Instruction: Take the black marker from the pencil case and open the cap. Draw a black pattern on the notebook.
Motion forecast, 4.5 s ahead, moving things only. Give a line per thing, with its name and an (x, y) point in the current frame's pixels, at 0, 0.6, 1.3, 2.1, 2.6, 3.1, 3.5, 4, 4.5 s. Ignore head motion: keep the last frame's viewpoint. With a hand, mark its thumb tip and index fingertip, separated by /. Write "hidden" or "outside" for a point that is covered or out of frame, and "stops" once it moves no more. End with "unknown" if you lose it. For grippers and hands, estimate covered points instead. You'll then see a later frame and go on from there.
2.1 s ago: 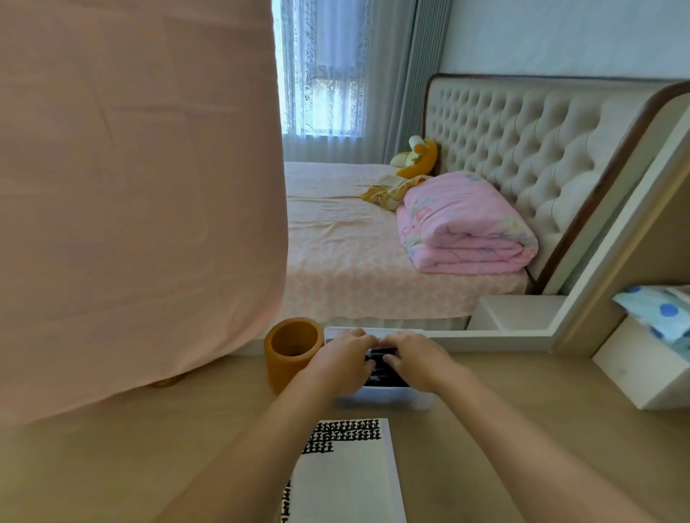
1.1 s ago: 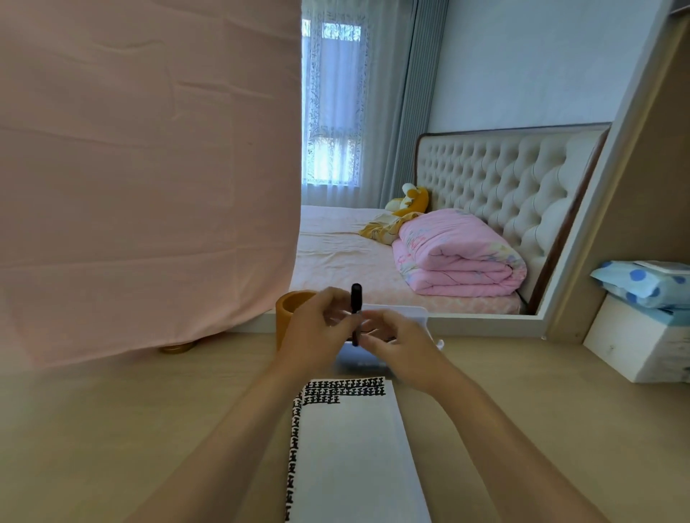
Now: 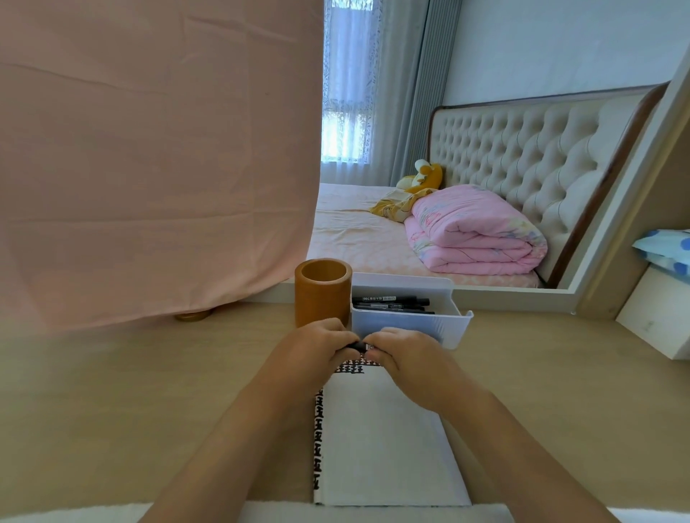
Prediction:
black marker: (365, 347) (376, 342) (404, 334) (407, 355) (407, 359) (409, 358) (409, 359) (418, 348) (379, 354)
black marker cap: (355, 346) (301, 323) (295, 334) (287, 346) (287, 346) (287, 346) (287, 346) (287, 346) (298, 347)
left hand: (361, 346)/(368, 336) (307, 326)/(313, 318) (343, 351)/(345, 328) (360, 373)/(355, 336) (361, 373)/(355, 336) (361, 373)/(355, 336) (360, 373)/(356, 335) (361, 373)/(356, 336) (298, 344)/(299, 325)
right hand: (363, 346)/(360, 344) (379, 340)/(376, 348) (380, 341)/(373, 325) (374, 358)/(385, 364) (373, 360)/(383, 364) (373, 361)/(385, 365) (371, 365)/(380, 369) (378, 350)/(385, 353) (382, 341)/(353, 324)

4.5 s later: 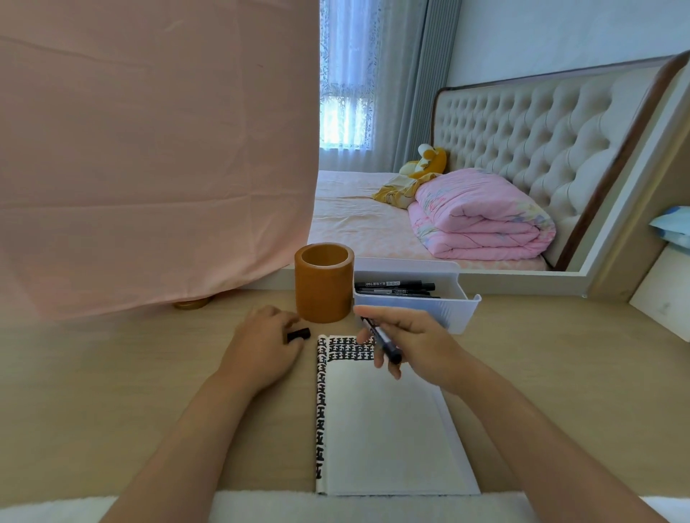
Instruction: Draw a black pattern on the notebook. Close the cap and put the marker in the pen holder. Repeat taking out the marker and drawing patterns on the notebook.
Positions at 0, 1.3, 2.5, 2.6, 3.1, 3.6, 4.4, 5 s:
black marker: (383, 340) (372, 329) (321, 247) (316, 256) (310, 258) stops
black marker cap: (299, 334) (344, 326) (312, 230) (311, 246) (304, 249) stops
black marker: hidden hidden hidden hidden (381, 284) (374, 290) (405, 296) (420, 320)
black marker cap: hidden hidden hidden hidden hidden hidden (377, 290) (426, 280)
left hand: (299, 331)/(300, 311) (347, 325)/(360, 326) (328, 295)/(299, 258) (325, 294)/(299, 253) (329, 297)/(300, 248) (318, 269)/(297, 238) (383, 299)/(385, 284) (396, 326)/(396, 320)
right hand: (385, 327)/(355, 310) (367, 330)/(359, 323) (316, 247)/(317, 242) (318, 254)/(315, 251) (397, 279)/(389, 279) (373, 290)/(369, 292) (416, 309)/(405, 292) (413, 297)/(407, 301)

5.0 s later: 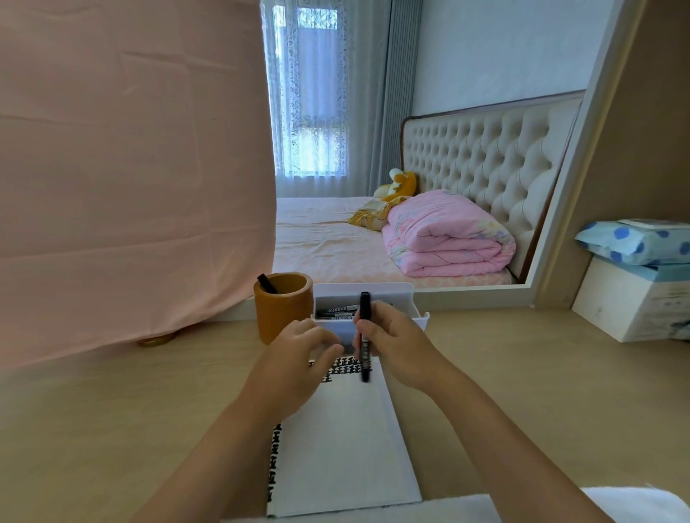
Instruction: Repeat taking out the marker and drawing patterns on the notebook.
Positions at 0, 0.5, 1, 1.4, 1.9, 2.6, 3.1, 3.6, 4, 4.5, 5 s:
black marker: (365, 340) (350, 357) (337, 352) (341, 335) (354, 349) (370, 361) (370, 364) (371, 363) (372, 364) (379, 359) (348, 359)
black marker cap: (365, 303) (330, 357) (325, 351) (275, 355) (264, 353) (251, 370) (251, 370) (251, 370) (251, 370) (251, 370) (266, 360)
left hand: (343, 347)/(345, 342) (334, 367)/(342, 350) (326, 352)/(332, 347) (287, 350)/(291, 341) (277, 344)/(277, 333) (332, 387)/(324, 348) (333, 387)/(325, 348) (333, 387)/(325, 347) (332, 386)/(324, 347) (333, 385)/(325, 348) (270, 359)/(267, 348)
right hand: (358, 319)/(353, 323) (340, 359)/(339, 367) (334, 352)/(334, 352) (353, 340)/(337, 320) (345, 352)/(325, 326) (342, 370)/(350, 372) (342, 370)/(352, 370) (343, 371)/(353, 372) (341, 373)/(349, 376) (344, 362)/(351, 364) (347, 351)/(317, 338)

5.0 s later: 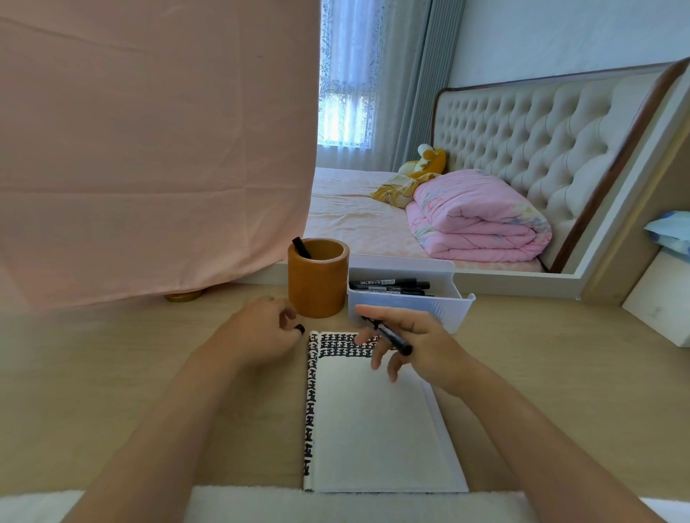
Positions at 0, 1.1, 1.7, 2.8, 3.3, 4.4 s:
black marker: (389, 335) (371, 323) (369, 325) (321, 244) hidden hidden
black marker cap: (299, 328) (339, 320) (341, 321) (314, 229) hidden hidden
black marker: hidden hidden hidden hidden (366, 290) (387, 293)
left hand: (302, 327)/(299, 316) (347, 323)/(357, 316) (355, 321)/(364, 322) (298, 232)/(299, 234) (318, 239)/(323, 236) (364, 288)/(373, 281)
right hand: (388, 327)/(357, 310) (371, 325)/(364, 313) (371, 325)/(361, 322) (322, 249)/(325, 253) (372, 286)/(370, 290) (405, 304)/(393, 285)

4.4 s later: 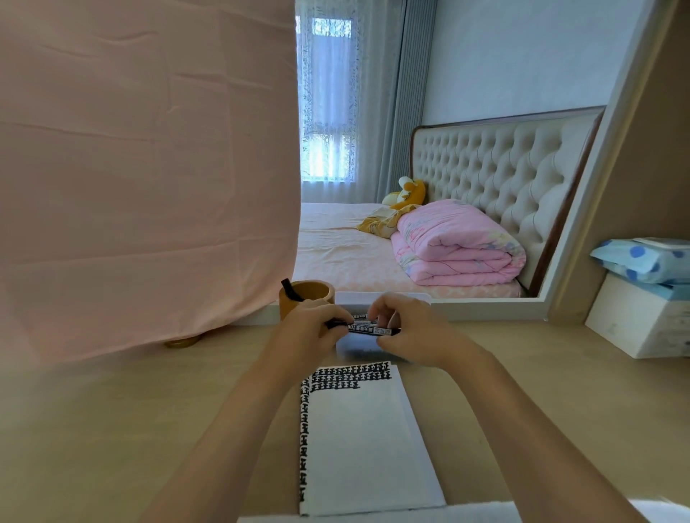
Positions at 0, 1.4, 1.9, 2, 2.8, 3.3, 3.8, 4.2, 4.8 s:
black marker: (367, 329) (362, 347) (375, 331) (383, 341) (395, 354) (400, 365) (397, 369) stops
black marker cap: (336, 325) (345, 347) (289, 350) (286, 359) (280, 374) stops
left hand: (346, 326)/(353, 319) (350, 344)/(353, 356) (295, 351)/(304, 344) (290, 357)/(298, 349) (356, 392)/(350, 354) stops
right hand: (382, 338)/(371, 321) (359, 346)/(359, 345) (383, 343)/(365, 313) (381, 345)/(365, 329) (379, 351)/(366, 361) (367, 372)/(378, 376) (366, 376)/(377, 380) stops

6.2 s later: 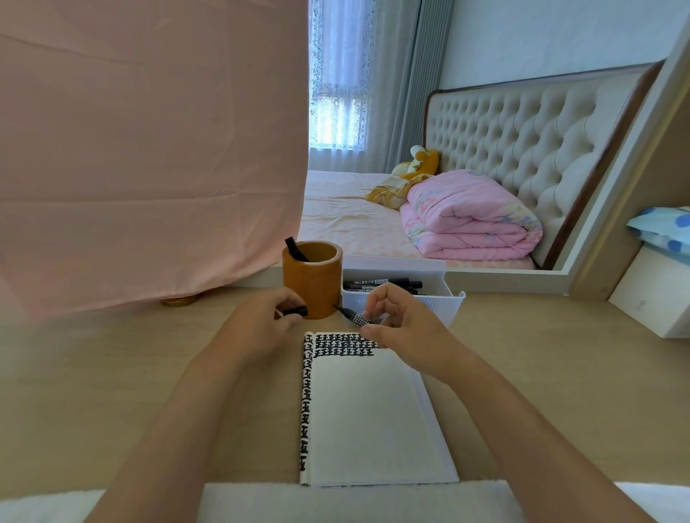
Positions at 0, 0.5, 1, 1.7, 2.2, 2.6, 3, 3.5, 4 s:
black marker: (357, 318) (369, 318) (358, 318) (351, 258) (315, 240) (312, 248) (309, 255) (309, 255) hidden
black marker cap: (294, 312) (327, 317) (325, 313) (344, 228) (310, 228) (306, 234) (303, 241) (303, 241) hidden
black marker: hidden hidden hidden hidden hidden hidden (356, 291) (354, 290) (384, 243)
left hand: (300, 316)/(308, 305) (334, 325)/(341, 311) (341, 314)/(351, 311) (291, 242)/(295, 224) (297, 240)/(299, 219) (321, 236)/(330, 226) (323, 260)/(309, 220) (326, 270)/(303, 222) (332, 248)/(329, 217)
right hand: (364, 327)/(365, 312) (369, 317)/(360, 312) (352, 319)/(345, 313) (351, 248)/(342, 244) (314, 243)/(314, 241) (349, 236)/(342, 239) (361, 291)/(354, 290) (357, 292)/(354, 288) (379, 253)/(377, 242)

